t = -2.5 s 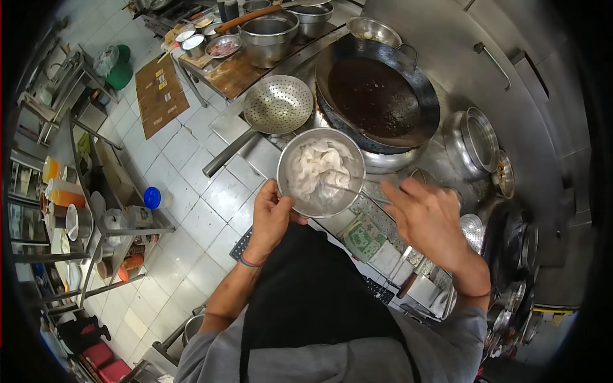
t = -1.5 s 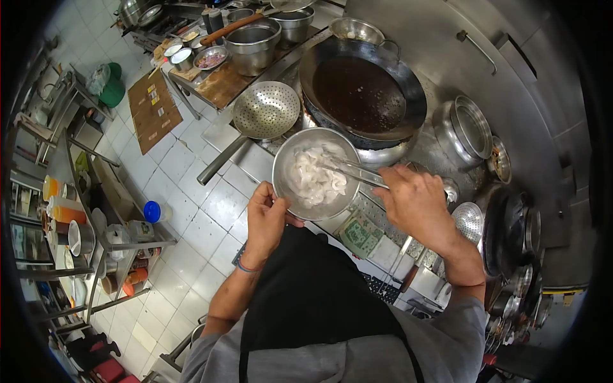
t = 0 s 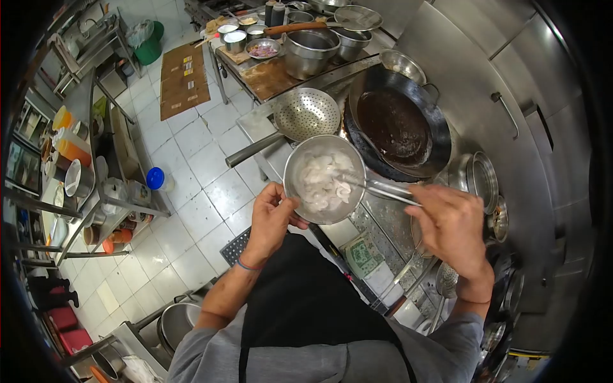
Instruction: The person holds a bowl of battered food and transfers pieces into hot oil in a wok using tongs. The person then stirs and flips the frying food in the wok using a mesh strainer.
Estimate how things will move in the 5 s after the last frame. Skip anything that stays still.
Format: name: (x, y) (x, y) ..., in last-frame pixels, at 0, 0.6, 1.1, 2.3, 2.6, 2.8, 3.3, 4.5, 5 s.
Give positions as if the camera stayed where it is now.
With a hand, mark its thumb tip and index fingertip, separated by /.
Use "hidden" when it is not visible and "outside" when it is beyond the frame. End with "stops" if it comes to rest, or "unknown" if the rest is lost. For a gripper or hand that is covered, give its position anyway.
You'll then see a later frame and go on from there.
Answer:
small steel mixing bowl: (325, 179) (311, 183) (333, 173) (330, 174) (343, 180) (332, 175) (325, 182) (315, 184) (314, 178)
metal tongs: (381, 190) (432, 139) (380, 177) (401, 156) (379, 174) (396, 170) (423, 133) (443, 145) (401, 171)
battered food piece: hidden (410, 133) (401, 110) (401, 110) (401, 110) (401, 110) (401, 110) (401, 110) hidden
left hand: (297, 197)/(289, 200) (283, 200)/(278, 200) (303, 194)/(295, 195) (304, 194)/(296, 195) (309, 198)/(302, 199) (304, 195)/(297, 197) (297, 197)/(291, 197) (293, 199)/(287, 201) (292, 196)/(286, 198)
right hand: (415, 208)/(419, 190) (446, 148)/(452, 141) (412, 195)/(415, 177) (431, 180)/(435, 162) (406, 190)/(409, 174) (424, 187)/(429, 171) (440, 148)/(447, 140) (460, 170)/(466, 161) (425, 189)/(427, 174)

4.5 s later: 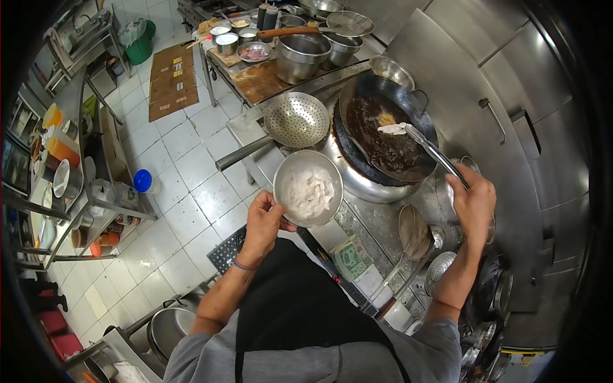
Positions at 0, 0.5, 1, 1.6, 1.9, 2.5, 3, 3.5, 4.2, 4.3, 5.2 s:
small steel mixing bowl: (307, 189) (307, 183) (308, 179) (315, 198) (318, 205) stops
metal tongs: (433, 151) (391, 176) (421, 164) (438, 154) (434, 172) (418, 183) (343, 226) (336, 222) (425, 165) (423, 160) (349, 211)
battered food piece: hidden hidden (383, 145) (418, 138) (423, 153) hidden hidden hidden hidden hidden hidden
left hand: (285, 204)/(279, 205) (284, 201)/(278, 202) (286, 197)/(280, 198) (293, 209)/(287, 209) (283, 214)/(281, 212) (310, 367)/(382, 252) (338, 315)/(397, 225) (309, 323)/(382, 233) outside outside (297, 218)/(291, 218)
right hand: (449, 175)/(455, 166) (415, 194)/(417, 179) (440, 188)/(444, 177) (446, 174)/(454, 170) (439, 193)/(446, 189) (425, 208)/(431, 200) (358, 238)/(362, 229) (352, 235)/(355, 228) (437, 192)/(444, 186) (433, 180)/(440, 177) (364, 223)/(369, 219)

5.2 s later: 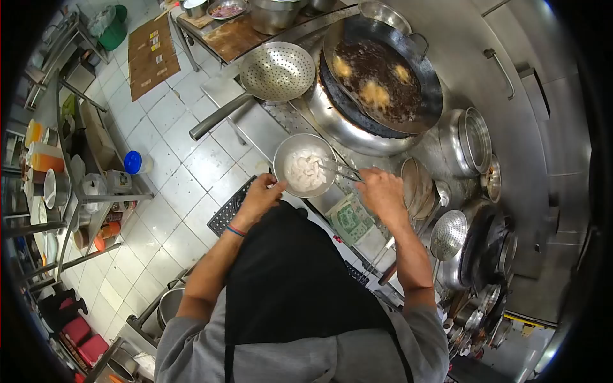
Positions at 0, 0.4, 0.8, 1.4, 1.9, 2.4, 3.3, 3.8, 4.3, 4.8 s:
small steel mixing bowl: (306, 166) (300, 165) (289, 152) (244, 128) (184, 100) (193, 87) (370, 140) (396, 139) (377, 138) (337, 150)
metal tongs: (342, 170) (362, 167) (337, 160) (383, 71) (346, 54) (257, 103) (422, 82) (450, 124) (425, 142) (408, 97)
battered food piece: hidden hidden hidden hidden hidden hidden (382, 64) (375, 48) stops
left hand: (284, 182)/(278, 181) (283, 178)/(277, 177) (272, 170)/(266, 167) (239, 150)/(234, 148) (195, 134)/(190, 135) (201, 130)/(194, 131) (294, 168)/(291, 168) (317, 172)/(310, 172) (319, 165)/(311, 166) (293, 171)/(286, 172)
right hand: (360, 184)/(366, 178) (380, 180)/(383, 168) (360, 176)/(363, 163) (403, 89)/(413, 79) (369, 73)/(385, 57) (290, 128)/(291, 101) (434, 98)/(438, 92) (470, 153)/(475, 136) (453, 166)/(456, 149) (427, 111)/(431, 103)

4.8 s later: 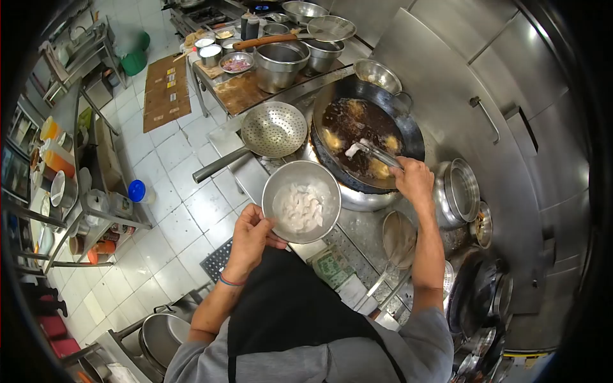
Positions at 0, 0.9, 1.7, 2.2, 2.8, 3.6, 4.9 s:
small steel mixing bowl: (301, 201) (297, 186) (284, 186) (295, 181) (284, 184) (295, 185) (289, 191)
metal tongs: (381, 155) (376, 178) (356, 176) (362, 182) (391, 152) (344, 196) (319, 189)
left hand: (273, 218)/(267, 218) (273, 210)/(265, 209) (258, 212)/(251, 212) (269, 204)/(261, 206) (260, 205)/(254, 207) (266, 208)/(261, 210) (260, 215)/(253, 216)
right hand: (398, 167)/(403, 159) (408, 198)/(412, 185) (389, 196)/(394, 177) (397, 203)/(404, 188) (410, 168)/(415, 158) (373, 212)/(376, 196) (352, 206)/(351, 189)

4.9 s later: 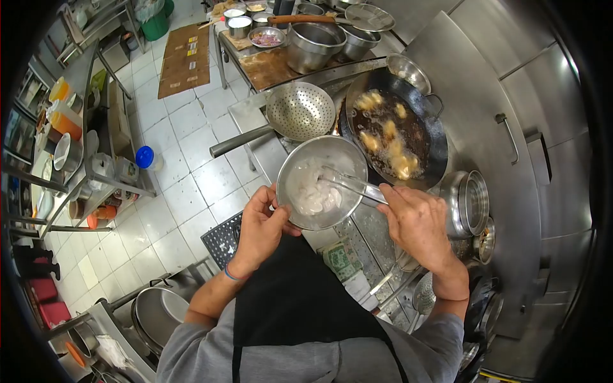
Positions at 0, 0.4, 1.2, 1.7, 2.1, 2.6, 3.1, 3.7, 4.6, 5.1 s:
small steel mixing bowl: (322, 182) (316, 178) (305, 180) (327, 174) (316, 179) (313, 181) (329, 180) (324, 184) (321, 180) (335, 187)
metal tongs: (356, 186) (388, 180) (424, 126) (369, 195) (444, 164) (433, 152) (363, 204) (437, 165) (420, 178) (375, 198)
left hand: (287, 204)/(280, 204) (286, 198)/(280, 199) (277, 202)/(270, 201) (294, 201)/(286, 203) (290, 198)/(283, 199) (282, 201)/(277, 203) (296, 208)/(288, 207) (296, 203)/(290, 202) (291, 203)/(283, 203) (297, 211)/(289, 210)
right hand: (388, 209)/(390, 192) (423, 207)/(429, 190) (436, 148)/(443, 138) (397, 217)/(402, 203) (458, 186)/(463, 177) (448, 177)/(456, 163) (391, 227)/(394, 209) (459, 199)/(467, 185) (444, 206)/(451, 189) (405, 223)/(410, 205)

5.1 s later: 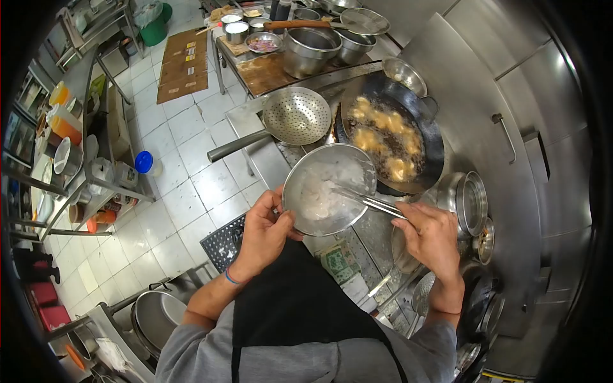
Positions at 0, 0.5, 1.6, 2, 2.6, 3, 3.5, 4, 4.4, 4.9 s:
small steel mixing bowl: (329, 189) (315, 186) (319, 173) (318, 171) (318, 175) (310, 175) (325, 178) (322, 181) (316, 182) (308, 183)
metal tongs: (369, 199) (428, 157) (354, 200) (375, 205) (433, 175) (430, 155) (361, 206) (361, 200) (432, 152) (433, 116)
battered food piece: hidden hidden hidden (333, 184) (386, 145) hidden hidden hidden hidden hidden
battered food piece: hidden hidden hidden hidden hidden hidden hidden (318, 187) (383, 130) (393, 110)
left hand: (292, 213)/(284, 212) (287, 204)/(281, 204) (289, 203)/(279, 204) (291, 197)/(283, 199) (292, 198)/(285, 200) (284, 198)/(277, 200) (292, 204)/(283, 204) (290, 198)/(283, 198) (289, 202)/(283, 198) (280, 203)/(272, 203)
right hand: (399, 223)/(403, 205) (446, 184)/(453, 171) (380, 219)/(384, 205) (398, 226)/(405, 211) (443, 204)/(451, 193) (437, 179)/(445, 169) (394, 227)/(395, 209) (398, 226)/(398, 207) (452, 183)/(459, 170) (437, 128)/(444, 124)

